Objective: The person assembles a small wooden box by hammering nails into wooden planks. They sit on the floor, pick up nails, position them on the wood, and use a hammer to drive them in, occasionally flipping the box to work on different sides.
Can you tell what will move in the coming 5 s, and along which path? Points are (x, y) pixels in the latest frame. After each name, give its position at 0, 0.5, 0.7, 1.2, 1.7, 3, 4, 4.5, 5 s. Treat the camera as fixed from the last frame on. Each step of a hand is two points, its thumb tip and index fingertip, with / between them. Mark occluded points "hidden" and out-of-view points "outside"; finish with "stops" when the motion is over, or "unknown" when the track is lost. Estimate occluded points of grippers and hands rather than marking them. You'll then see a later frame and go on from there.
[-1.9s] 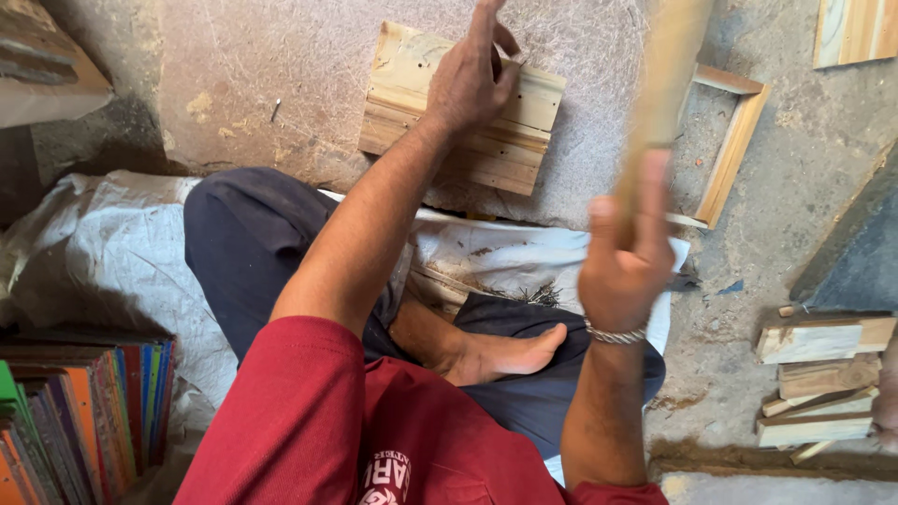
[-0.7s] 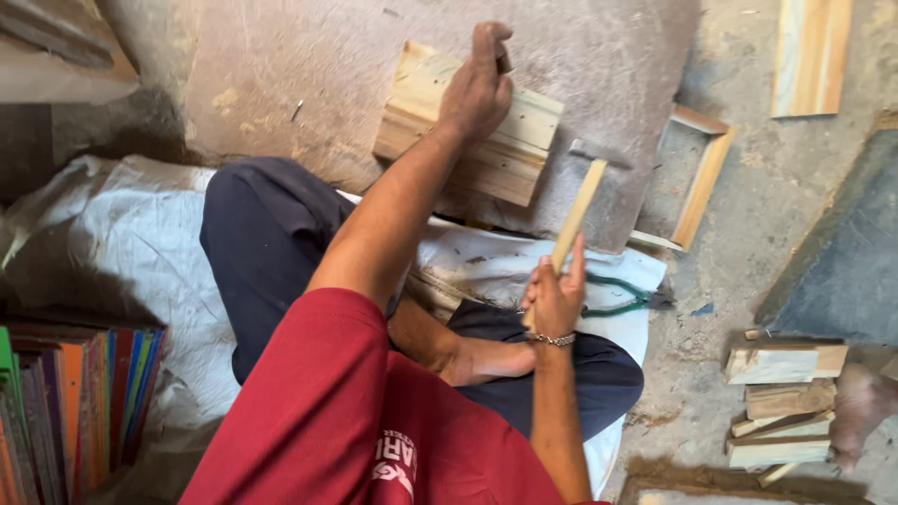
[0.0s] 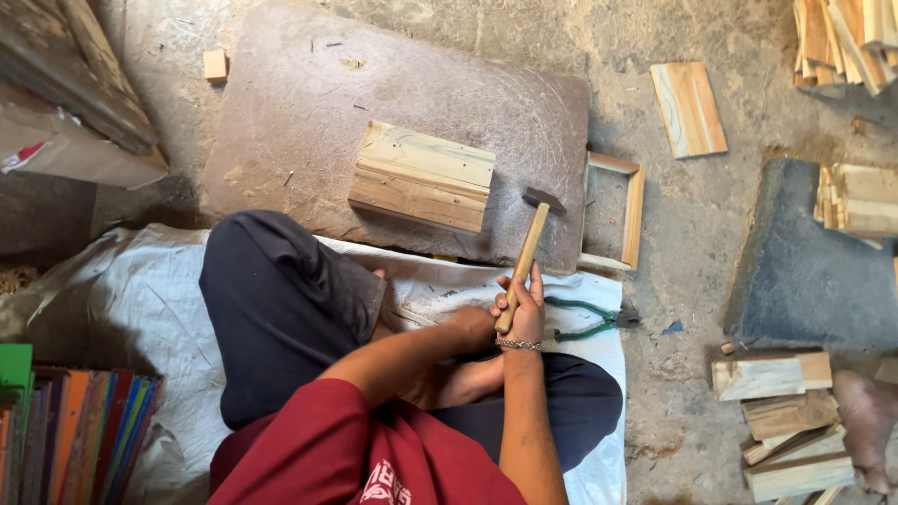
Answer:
wooden-handled hammer: (529, 248) (533, 248) (541, 245) (532, 239) (532, 239) (535, 225) (422, 136) (417, 136) (410, 144)
small metal nail: hidden hidden hidden (454, 274) (451, 252) hidden (409, 130) (405, 129) hidden
left hand: (496, 342)/(492, 337) (493, 336)/(489, 330) (470, 289)/(476, 286) (454, 271)/(453, 269) (446, 242)/(446, 244) (406, 126)/(405, 124) (406, 132)/(384, 105) (405, 132)/(379, 103) (388, 133)/(373, 105)
right hand: (518, 282)/(532, 261) (520, 276)/(537, 257) (520, 273)/(549, 259) (451, 277)/(452, 277) (445, 254)/(441, 259) (507, 248)/(539, 234) (424, 183)/(433, 145) stops

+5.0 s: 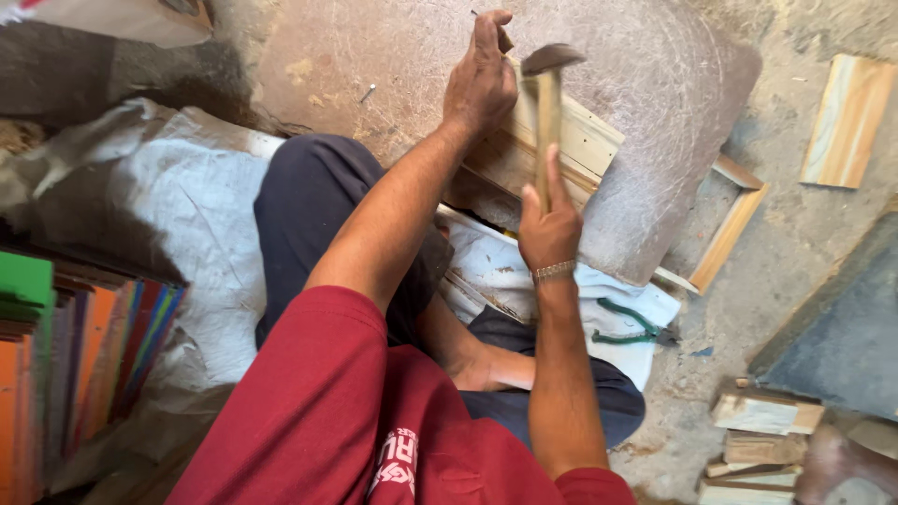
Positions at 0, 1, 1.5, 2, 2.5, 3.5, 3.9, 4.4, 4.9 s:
wooden-handled hammer: (549, 123) (567, 125) (586, 303) (559, 299) (548, 299) (661, 346) (694, 354) (632, 353) (644, 386)
small wooden box: (530, 140) (530, 140) (530, 140) (548, 161) (571, 205) (566, 193) (574, 199) (552, 215) (553, 197)
left hand: (503, 58)/(504, 12) (507, 42)/(504, 14) (495, 57)/(481, 24) (520, 178)/(489, 111) (570, 265)/(642, 194) (582, 246)/(593, 196) (583, 254)/(590, 205) (563, 250)/(609, 169) (533, 236)/(529, 197)
right hand: (551, 180)/(584, 140) (537, 189)/(571, 151) (553, 307)/(596, 296) (522, 317)/(575, 294) (516, 312)/(548, 291) (607, 411)/(662, 369) (629, 420)/(694, 400) (582, 395)/(646, 372) (584, 446)/(652, 430)

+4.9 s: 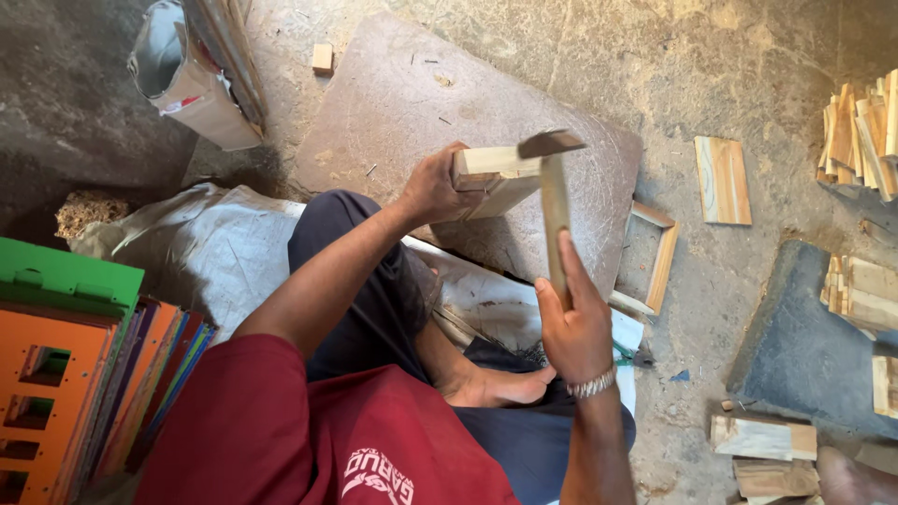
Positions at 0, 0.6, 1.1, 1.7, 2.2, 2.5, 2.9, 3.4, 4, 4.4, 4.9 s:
wooden-handled hammer: (556, 210) (545, 275) (553, 292) (545, 289) (547, 287) (545, 288) (545, 287) (547, 283) stops
small wooden box: (497, 184) (489, 162) (499, 164) stops
left hand: (483, 191)/(473, 164) (479, 164)/(464, 136) (476, 244)/(456, 206) (451, 224)/(442, 164) (474, 202)/(446, 152) (475, 189)/(447, 136) (472, 185)/(451, 129) (493, 169)/(474, 127) (539, 183)/(535, 137) (544, 189)/(546, 141) (552, 198)/(565, 157)
right hand: (541, 283)/(570, 234) (521, 303)/(556, 271) (535, 294)/(538, 294) (525, 289)/(522, 294) (526, 288)/(523, 293) (524, 289)/(521, 295) (525, 288)/(522, 295) (526, 288)/(522, 296) (529, 286)/(523, 295) stops

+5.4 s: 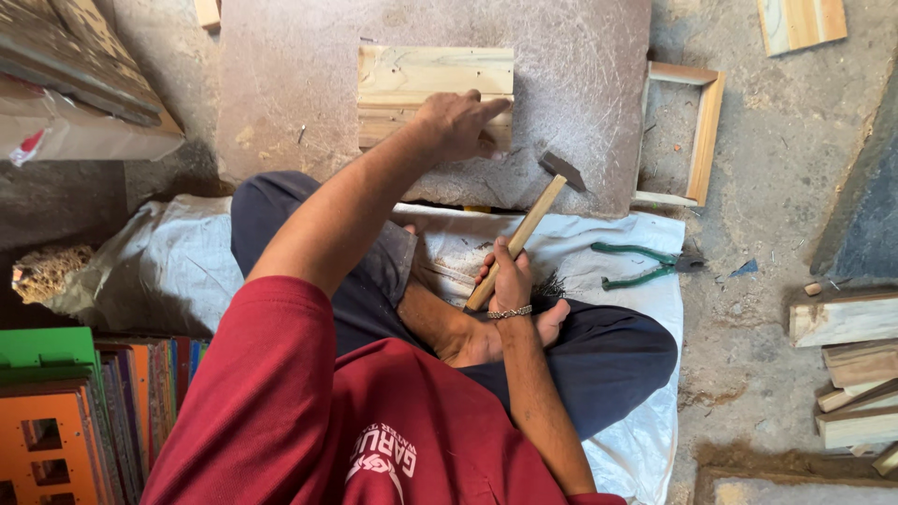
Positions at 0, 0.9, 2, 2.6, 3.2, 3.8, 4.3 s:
wooden-handled hammer: (525, 230) (523, 236) (486, 232) (389, 164) (523, 225) (488, 225) (503, 222)
small wooden box: (434, 98) (434, 98) (434, 98) (434, 98) (434, 98) (415, 79) (411, 168)
left hand: (500, 164)/(509, 101) (491, 174)/(504, 129) (353, 131)/(353, 135) (353, 123)/(350, 130) (362, 135)/(354, 126) (348, 97)/(327, 55) (391, 243)/(423, 206)
right hand: (501, 239)/(499, 246) (500, 245)/(500, 252) (459, 262)/(474, 244) (403, 221)/(403, 182) (486, 247)/(526, 223) (468, 255)/(499, 221) (480, 248)/(510, 221)

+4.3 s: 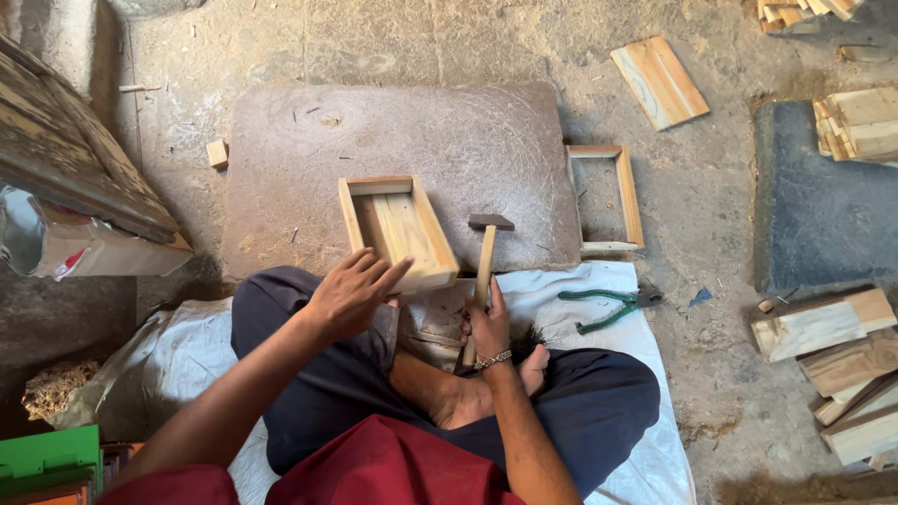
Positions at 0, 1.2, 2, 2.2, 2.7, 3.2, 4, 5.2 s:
wooden-handled hammer: (483, 275) (479, 277) (477, 275) (479, 266) (479, 278) (480, 274) (490, 235) (500, 282)
small wooden box: (397, 233) (376, 224) hidden hidden hidden hidden hidden hidden
open rectangular wooden frame: (602, 199) (602, 199) (602, 199) (602, 199) (602, 199) (602, 199) (602, 199) (447, 121)
left hand: (389, 291)/(409, 255) (387, 288)/(391, 274) outside (428, 132)/(432, 122) (389, 262)/(386, 259) (394, 293)/(382, 269) (581, 233)/(587, 226) (470, 106)/(464, 112)
right hand: (467, 298)/(489, 274) (463, 296)/(481, 271) (463, 294)/(480, 271) (465, 292)/(480, 269) (464, 296)/(479, 274) (463, 298)/(483, 276) (448, 281)/(475, 261) (486, 297)/(507, 282)

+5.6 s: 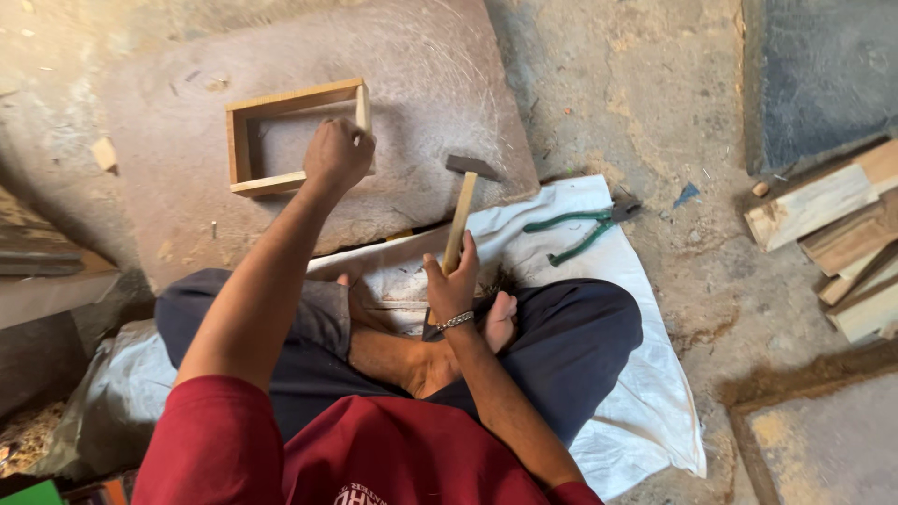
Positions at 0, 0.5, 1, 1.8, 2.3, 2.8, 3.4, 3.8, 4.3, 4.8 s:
open rectangular wooden frame: (297, 136) (298, 112) (298, 112) (298, 112) (356, 162) (377, 178) (377, 178) hidden hidden hidden
three-plank wooden panel: hidden hidden outside (600, 65) (524, 297) (432, 286) (335, 183) (331, 164) (346, 173) (338, 160)
left hand: (369, 135)/(360, 137) (412, 187)/(411, 167) (377, 242)/(394, 227) (419, 195)/(416, 186) (345, 211)/(354, 192) (354, 243)/(348, 221) (248, 182)/(262, 181) (265, 177)/(262, 174) (277, 181)/(273, 176) (274, 190)/(272, 185)
right hand: (426, 254)/(467, 228) (585, 45)/(631, 2) outside (654, 131)/(556, 72) (527, 405)/(536, 292) (436, 380)/(496, 312) (386, 263)/(355, 171) (374, 222)/(360, 133) (395, 220)/(414, 176) (394, 207)/(421, 165)

